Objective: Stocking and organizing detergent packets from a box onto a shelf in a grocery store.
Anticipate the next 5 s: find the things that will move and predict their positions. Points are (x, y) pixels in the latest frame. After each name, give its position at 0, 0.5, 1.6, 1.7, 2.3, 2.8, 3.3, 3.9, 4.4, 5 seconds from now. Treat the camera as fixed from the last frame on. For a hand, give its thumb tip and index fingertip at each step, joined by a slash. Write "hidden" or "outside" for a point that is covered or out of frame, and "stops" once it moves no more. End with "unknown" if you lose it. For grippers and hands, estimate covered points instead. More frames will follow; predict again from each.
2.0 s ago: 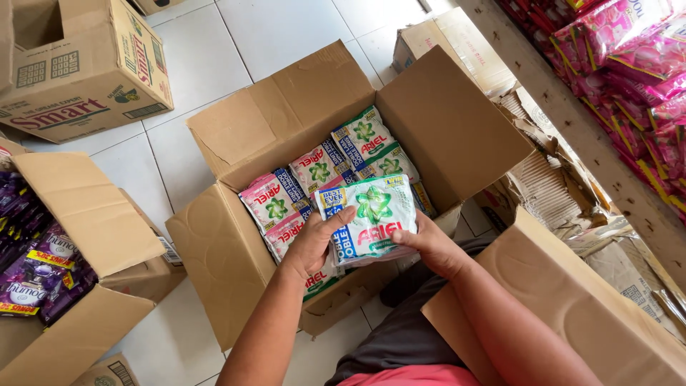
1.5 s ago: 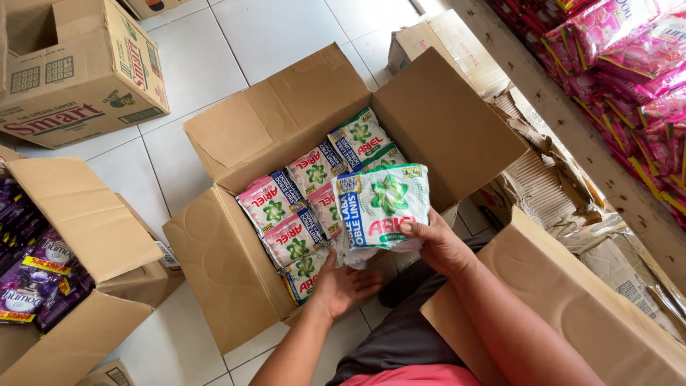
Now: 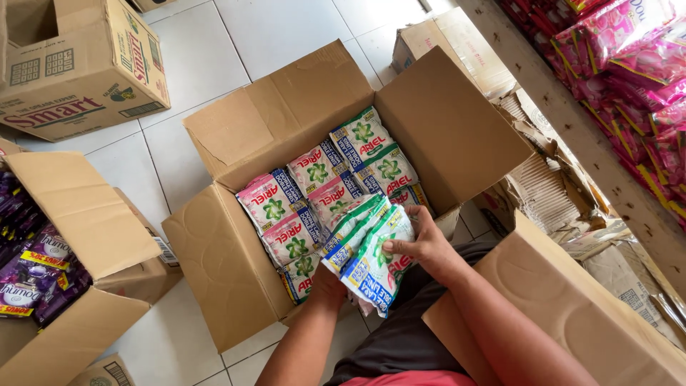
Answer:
green and white Ariel sachet bundle: (370, 252) (373, 264) (383, 226) (387, 228) (471, 210) outside hidden outside outside outside
left hand: (335, 249)/(328, 228) (353, 250)/(328, 216) (360, 244)/(365, 214) (355, 242)/(363, 225) (465, 211)/(469, 196) outside unknown
right hand: (386, 243)/(396, 214) (389, 265)/(382, 225) (456, 206)/(404, 212) (466, 203)/(412, 204) (523, 254)/(523, 201) outside unknown

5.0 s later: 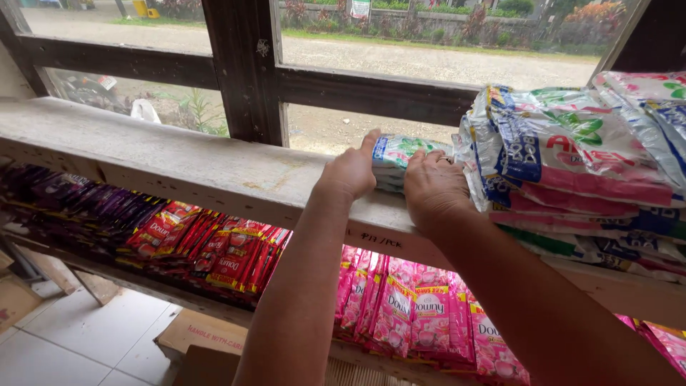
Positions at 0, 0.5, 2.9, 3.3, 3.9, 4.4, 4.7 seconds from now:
green and white Ariel sachet bundle: (405, 159) (400, 196) hidden hidden hidden hidden hidden
left hand: (363, 173)/(373, 130) outside unknown
right hand: (424, 188)/(426, 150) outside (385, 298)/(382, 284) outside outside outside outside

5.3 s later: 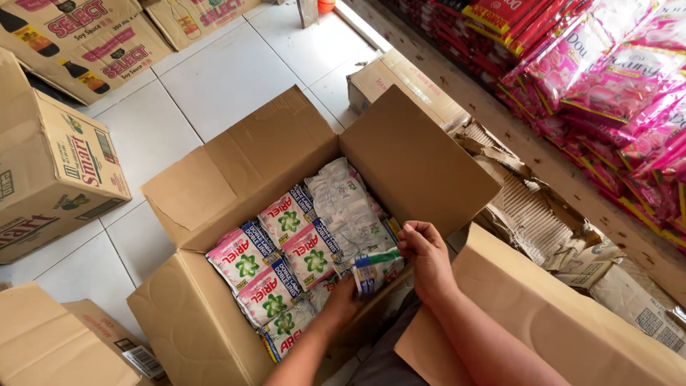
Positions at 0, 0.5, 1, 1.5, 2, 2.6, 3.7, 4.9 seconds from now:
green and white Ariel sachet bundle: (362, 244) (359, 228) (366, 246) (360, 236) (344, 268) (347, 280) (332, 260) (339, 273)
left hand: (363, 297)/(362, 269) (348, 212)/(320, 201) (348, 224)/(340, 211) (339, 254)/(329, 233) (297, 246)/(318, 246) (309, 314)/(321, 325) (293, 239)/(290, 238) (317, 281)/(342, 274)
right hand: (410, 227)/(408, 227) (417, 231)/(415, 231) (405, 231)/(402, 234) (418, 221)/(366, 241) (379, 253)/(363, 241) (387, 242)/(379, 228) (398, 233)/(354, 248) (366, 287)/(354, 250)

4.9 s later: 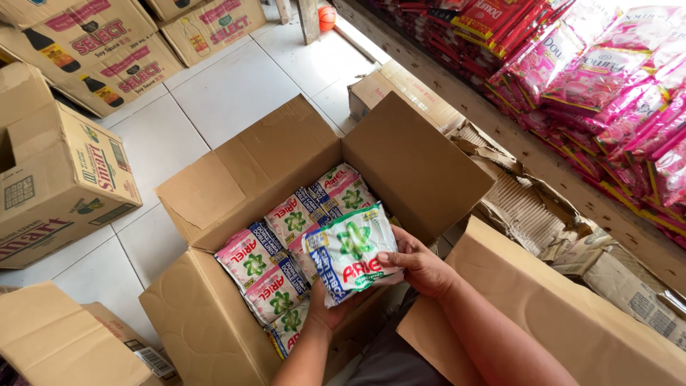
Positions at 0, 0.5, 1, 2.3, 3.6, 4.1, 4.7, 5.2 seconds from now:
green and white Ariel sachet bundle: (354, 252) (349, 248) (362, 240) (363, 242) (362, 278) (363, 286) (369, 269) (361, 250)
left hand: (332, 265)/(354, 259) (338, 263)/(335, 234) (353, 253)/(343, 243) (310, 233)/(315, 225) (334, 274)/(344, 265) (340, 271)/(333, 242) (359, 275)/(339, 236) (333, 244)/(343, 232)
right hand: (379, 256)/(367, 229) (381, 255)/(379, 233) (380, 246)/(383, 226) (376, 256)/(372, 222) (373, 281)/(371, 256) (377, 290)/(370, 251) (378, 248)/(388, 244) (393, 244)/(380, 226)

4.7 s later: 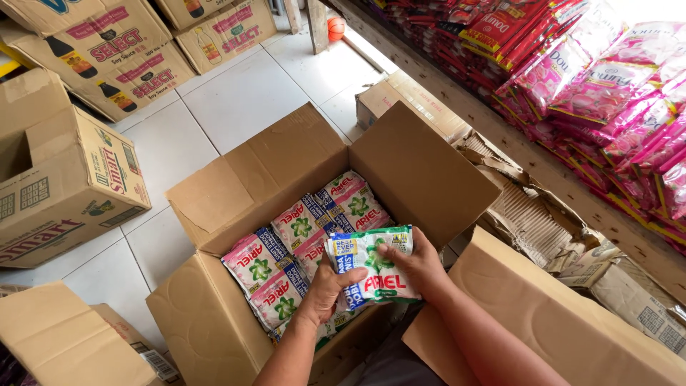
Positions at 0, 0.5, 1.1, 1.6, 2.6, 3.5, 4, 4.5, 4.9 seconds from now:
green and white Ariel sachet bundle: (373, 266) (362, 247) (400, 239) (511, 208) outside outside outside outside outside
left hand: (364, 271)/(344, 233) (339, 240)/(348, 229) (390, 251)/(384, 220) (529, 242)/(521, 158) outside outside outside outside (476, 270)/(478, 228)
right hand: (383, 246)/(392, 242) (398, 241)/(384, 224) (436, 284)/(460, 206) (613, 292)/(677, 176) unknown

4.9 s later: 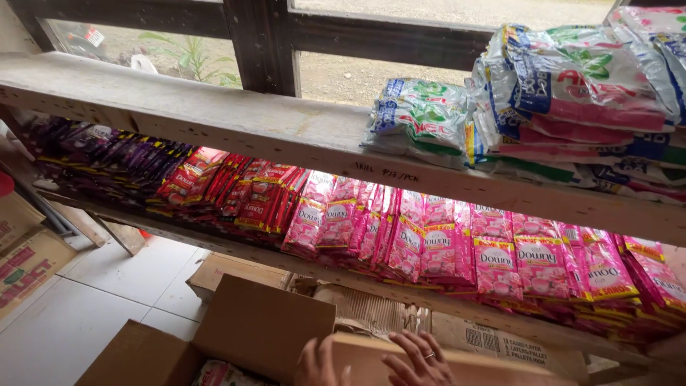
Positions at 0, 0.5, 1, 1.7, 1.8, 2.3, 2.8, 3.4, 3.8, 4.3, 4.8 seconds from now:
left hand: (346, 368)/(329, 330) outside outside outside outside outside outside outside outside outside outside
right hand: (393, 371)/(389, 357) outside outside outside outside outside outside (256, 377)/(248, 362) outside outside outside

